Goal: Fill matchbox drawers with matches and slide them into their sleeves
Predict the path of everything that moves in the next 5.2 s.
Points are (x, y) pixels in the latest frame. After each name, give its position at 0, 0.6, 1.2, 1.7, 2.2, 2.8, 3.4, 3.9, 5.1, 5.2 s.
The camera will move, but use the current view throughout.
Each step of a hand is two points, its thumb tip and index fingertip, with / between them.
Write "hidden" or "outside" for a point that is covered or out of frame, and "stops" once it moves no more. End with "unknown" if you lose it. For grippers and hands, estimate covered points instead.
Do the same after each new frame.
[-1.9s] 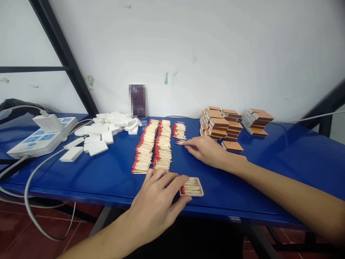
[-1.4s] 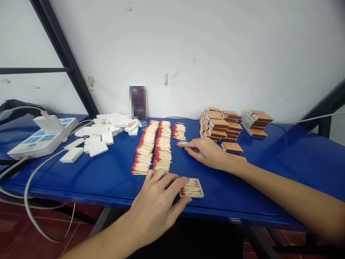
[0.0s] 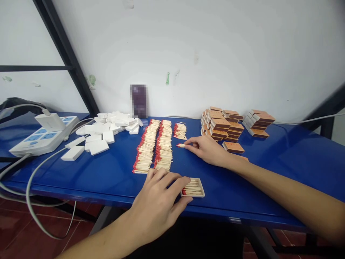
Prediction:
orange matchbox sleeve: (243, 158) (243, 158) (243, 158) (243, 158) (243, 158) (243, 158) (243, 158) (243, 158) (239, 160) (236, 163)
small bunch of red-tipped matches: (183, 145) (191, 158) (187, 177) (189, 181) hidden hidden hidden hidden hidden hidden
single red-tipped match: hidden hidden hidden (190, 163) (190, 163) (191, 163) (191, 162) (188, 180) hidden hidden
left hand: (189, 195)/(191, 182) (189, 195)/(191, 181) (184, 191)/(184, 160) (186, 190)/(187, 180) (187, 191)/(185, 185) (188, 192)/(190, 184) (187, 193)/(187, 178) (187, 192)/(184, 186) (196, 208)/(181, 194) (195, 206)/(181, 196)
right hand: (185, 146)/(184, 148) (194, 159)/(197, 162) (192, 177)/(199, 181) (190, 183)/(196, 187) (195, 184)/(199, 188) (191, 179)/(195, 180) (194, 163)/(197, 163) (194, 185)/(198, 187) (238, 165)/(237, 162) (235, 170)/(235, 167)

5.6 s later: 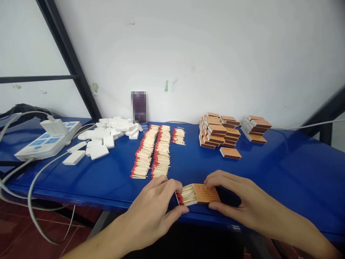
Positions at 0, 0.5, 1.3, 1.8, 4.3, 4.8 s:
orange matchbox sleeve: (206, 194) (187, 214) (260, 132) (264, 131) (259, 133) (259, 133)
left hand: (183, 207)/(184, 196) (194, 254)/(188, 204) unknown
right hand: (211, 203)/(206, 194) (196, 228)/(190, 226) (258, 137)/(255, 137) (259, 139)/(254, 138) (178, 142)/(179, 144) (183, 149)/(188, 154)

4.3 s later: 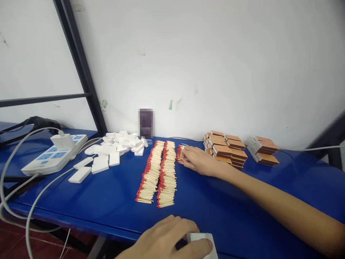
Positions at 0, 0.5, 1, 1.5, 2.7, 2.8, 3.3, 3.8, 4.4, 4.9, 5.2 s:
empty white matchbox drawer: (204, 246) (200, 244) (199, 247) (197, 250) (199, 248) stops
right hand: (184, 160)/(185, 162) (189, 169)/(194, 175) (184, 165)/(189, 172) (186, 168)/(190, 169) (191, 167)/(191, 170) (192, 167)/(190, 168) (189, 166)/(186, 171) (188, 165)/(183, 164) (188, 165)/(182, 158) (188, 166)/(181, 162) (187, 166)/(180, 162)

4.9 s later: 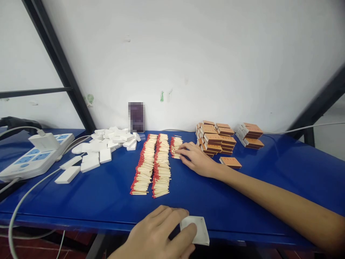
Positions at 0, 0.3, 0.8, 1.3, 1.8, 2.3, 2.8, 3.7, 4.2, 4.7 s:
small bunch of red-tipped matches: (177, 156) (177, 157) (178, 157) (180, 162) (182, 165) stops
small cluster of red-tipped matches: (177, 151) (177, 152) (177, 153) (178, 158) stops
right hand: (181, 156)/(174, 154) (180, 157)/(173, 153) (179, 159)/(173, 157) (183, 164)/(175, 164) (186, 167)/(177, 166) (186, 162)/(182, 164) (188, 163)/(181, 164) (187, 164)/(179, 164) (186, 165)/(179, 165) (186, 165)/(182, 166)

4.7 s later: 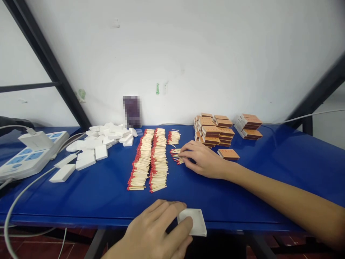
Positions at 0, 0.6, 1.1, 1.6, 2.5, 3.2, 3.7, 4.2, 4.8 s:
empty white matchbox drawer: (192, 222) (192, 222) (191, 220) (183, 209) (185, 211) stops
left hand: (183, 227)/(189, 221) (184, 228)/(190, 222) (183, 228)/(191, 220) (176, 218)/(189, 203) (179, 220)/(189, 208) stops
right hand: (184, 159)/(179, 160) (187, 161)/(186, 165) (186, 162)/(188, 166) (186, 159)/(185, 163) (184, 159)/(183, 161) (183, 158)/(183, 161) (183, 162)/(186, 165) (182, 157)/(180, 160) (184, 156)/(180, 158)

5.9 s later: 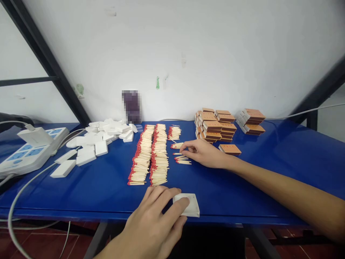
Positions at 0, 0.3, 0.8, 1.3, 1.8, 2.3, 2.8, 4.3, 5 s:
empty white matchbox drawer: (187, 204) (186, 205) (185, 201) (182, 201) (181, 202) (182, 203) (182, 201) (179, 195) (178, 194)
small bunch of red-tipped matches: (183, 159) (183, 160) (183, 161) (184, 161) (184, 162) (185, 163) (186, 162) (190, 166) (186, 173)
left hand: (180, 213)/(189, 202) (179, 213)/(188, 202) (178, 209)/(189, 195) (176, 209)/(184, 193) (176, 211)/(186, 195) (178, 211)/(188, 195) (177, 211)/(187, 197) (174, 202)/(182, 187) (174, 202)/(176, 177)
right hand: (181, 152)/(181, 155) (183, 156)/(183, 159) (181, 162)/(185, 162) (183, 163)/(187, 163) (183, 163)/(189, 162) (182, 164)/(190, 163) (184, 164)/(190, 164) (191, 169)/(191, 169) (191, 177)/(188, 178)

